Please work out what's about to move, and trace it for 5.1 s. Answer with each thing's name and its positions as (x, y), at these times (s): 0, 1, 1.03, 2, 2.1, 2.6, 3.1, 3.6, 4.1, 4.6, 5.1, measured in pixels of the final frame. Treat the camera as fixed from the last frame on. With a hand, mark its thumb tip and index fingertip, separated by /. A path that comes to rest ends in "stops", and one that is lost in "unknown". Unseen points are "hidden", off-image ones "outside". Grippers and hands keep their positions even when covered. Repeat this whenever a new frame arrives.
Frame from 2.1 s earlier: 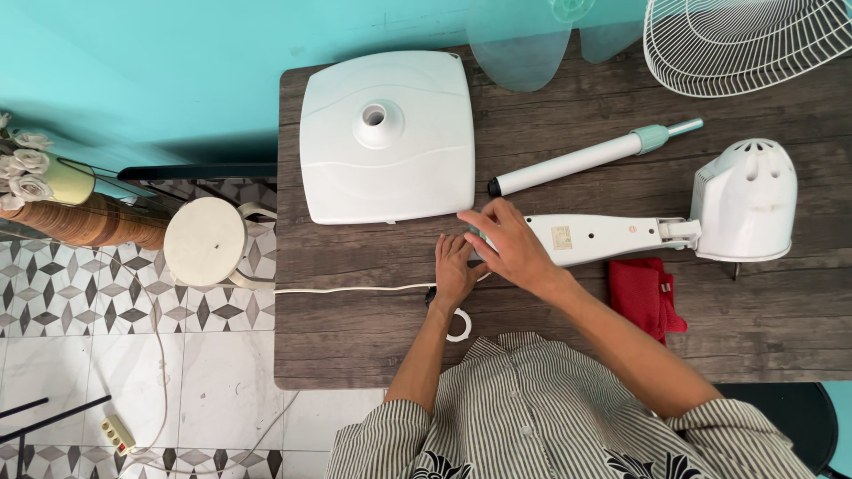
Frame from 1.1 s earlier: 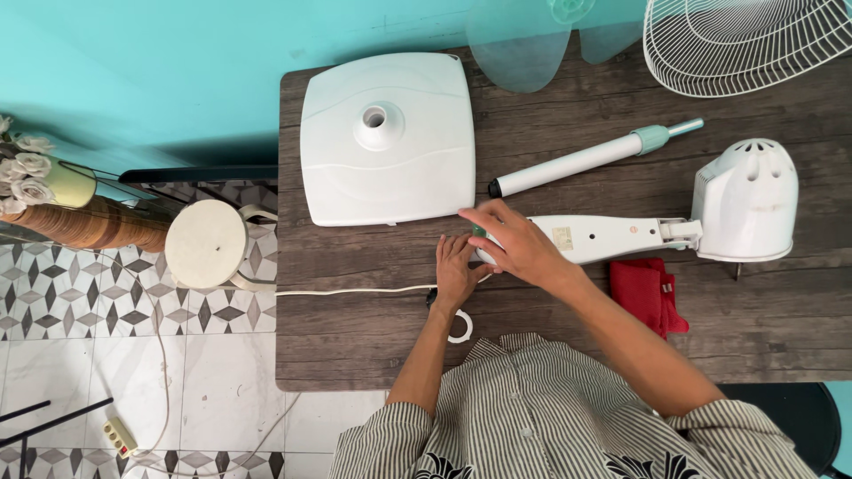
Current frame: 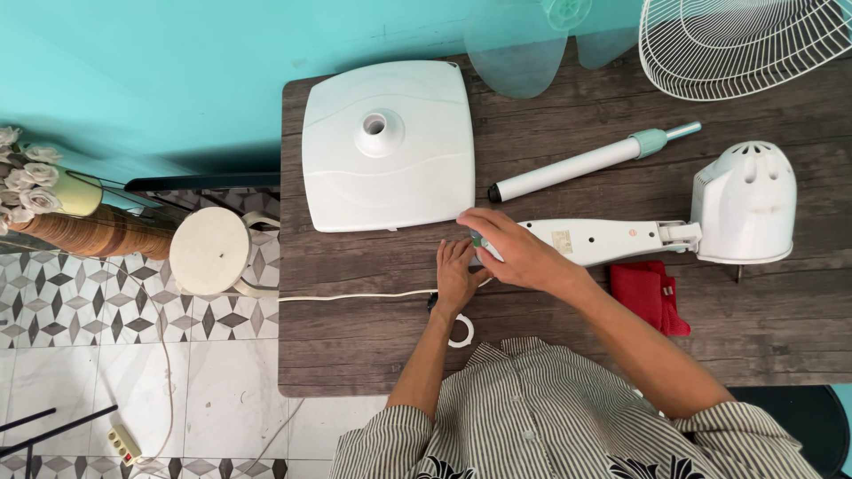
right hand: (480, 250)/(461, 221) (469, 243)/(484, 226) (469, 243)/(480, 222) (468, 246)/(460, 215) (469, 249)/(458, 223) (480, 245)/(465, 219) (473, 244)/(464, 210) (480, 244)/(459, 215) (472, 245)/(470, 218) (478, 245)/(454, 217) (476, 244)/(470, 216)

